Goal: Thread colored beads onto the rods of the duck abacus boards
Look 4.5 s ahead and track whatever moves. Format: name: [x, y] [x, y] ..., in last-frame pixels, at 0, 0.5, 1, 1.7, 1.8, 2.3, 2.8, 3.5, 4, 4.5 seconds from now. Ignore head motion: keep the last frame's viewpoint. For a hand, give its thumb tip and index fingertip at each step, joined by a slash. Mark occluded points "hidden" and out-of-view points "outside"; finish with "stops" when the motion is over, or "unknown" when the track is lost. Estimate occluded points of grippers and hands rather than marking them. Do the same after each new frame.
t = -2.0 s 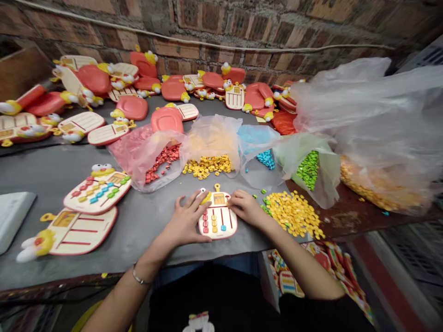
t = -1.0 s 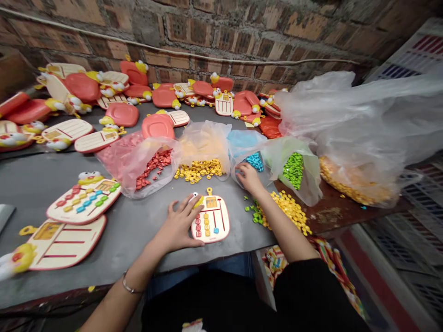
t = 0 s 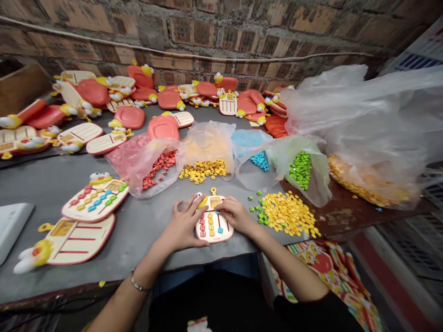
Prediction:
blue bead: [217, 212] [220, 226] stops
blue bead: hidden hidden [233, 191] [219, 220] stops
blue bead: hidden hidden hidden hidden hidden [242, 173] [224, 202] [219, 214] stops
green bead: hidden hidden hidden hidden hidden hidden hidden hidden [227, 213] [230, 230]
right hand: [220, 212]/[214, 213] [239, 170]/[237, 170] [237, 192]/[233, 192] [219, 221]/[217, 214] [226, 214]/[224, 210] [242, 176]/[239, 177] [224, 206]/[223, 209] [249, 197]/[245, 199] [228, 213]/[227, 215] [242, 196]/[238, 194]

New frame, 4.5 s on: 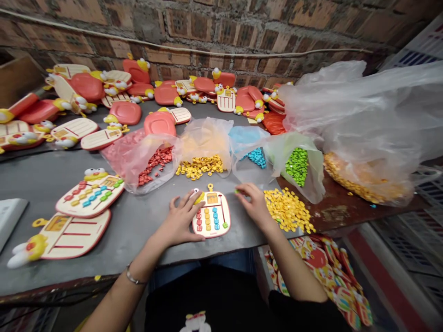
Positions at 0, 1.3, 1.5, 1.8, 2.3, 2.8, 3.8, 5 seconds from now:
green bead: [237, 192] [224, 219] stops
green bead: hidden [221, 196] [223, 214] stops
green bead: hidden hidden hidden [240, 201] [221, 197] [222, 210] stops
right hand: [237, 192]/[233, 190] [219, 197]/[219, 201] [235, 204]/[233, 202] [240, 202]/[237, 200] [221, 201]/[217, 198] [262, 190]/[258, 189] [234, 206]/[232, 208] [221, 194]/[221, 199]

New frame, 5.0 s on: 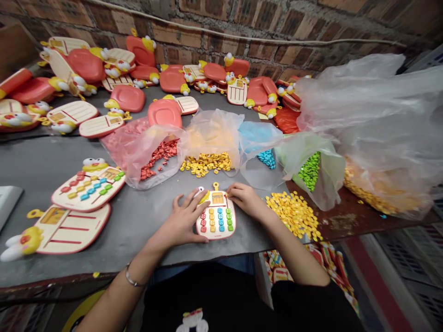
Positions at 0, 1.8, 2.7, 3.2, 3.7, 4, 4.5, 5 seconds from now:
duck abacus board: [165, 113] [165, 113] [165, 113] [163, 114] [194, 118] [218, 205] [216, 218] [216, 217]
left hand: [209, 239]/[210, 203] [204, 231]/[209, 201] [202, 227]/[205, 207] [199, 221]/[200, 204] [194, 208]/[193, 195] [188, 202]/[186, 193] [191, 204]/[193, 192] [203, 219]/[204, 200]

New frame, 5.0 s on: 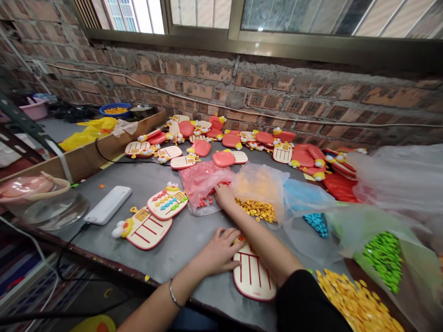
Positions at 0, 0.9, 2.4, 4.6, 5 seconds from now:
red bead: hidden [264, 225] [234, 273] [240, 280] [240, 280]
left hand: [242, 264]/[246, 245] [242, 292]/[248, 247] [244, 291]/[247, 239] [248, 290]/[249, 237] [245, 294]/[248, 237]
right hand: [216, 191]/[214, 190] [264, 227]/[262, 226] [235, 267]/[237, 264] unknown

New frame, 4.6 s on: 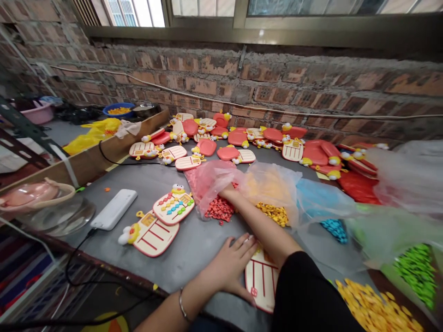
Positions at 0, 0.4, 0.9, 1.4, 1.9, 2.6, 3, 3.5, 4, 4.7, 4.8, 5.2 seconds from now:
red bead: hidden hidden hidden [289, 257] [294, 258] [281, 259] [283, 268] [255, 261] [258, 289] stops
red bead: hidden hidden hidden hidden hidden hidden hidden hidden [220, 234] [282, 255] [281, 257] [274, 268]

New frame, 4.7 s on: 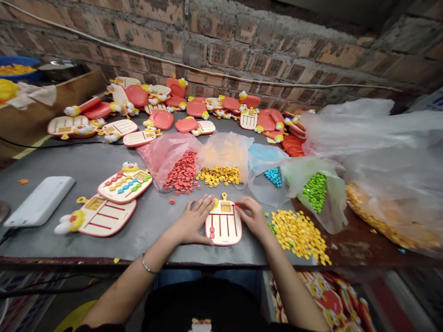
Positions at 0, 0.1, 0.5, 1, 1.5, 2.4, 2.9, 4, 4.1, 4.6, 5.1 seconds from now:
red bead: [234, 204] [234, 206] [228, 215] [213, 215] [214, 229] stops
red bead: hidden hidden hidden hidden hidden [237, 201] [237, 218] [215, 221] [215, 221] [215, 221] hidden
yellow bead: hidden hidden hidden hidden hidden hidden hidden [236, 196] [236, 206] [235, 217] [223, 237]
left hand: [215, 246]/[217, 201] [215, 246]/[216, 201] [216, 245]/[219, 203] [216, 246]/[220, 204] [218, 245]/[222, 205] [218, 248]/[222, 207] [218, 249]/[221, 208] [216, 247]/[223, 211] stops
right hand: [236, 207]/[234, 207] [235, 207]/[231, 208] [229, 216]/[226, 221] [214, 216]/[213, 216] [219, 230]/[214, 226] [239, 202]/[236, 201] [239, 218]/[236, 219] [237, 197]/[236, 198] [239, 205]/[237, 207] [235, 218]/[235, 222] [230, 202]/[227, 195]

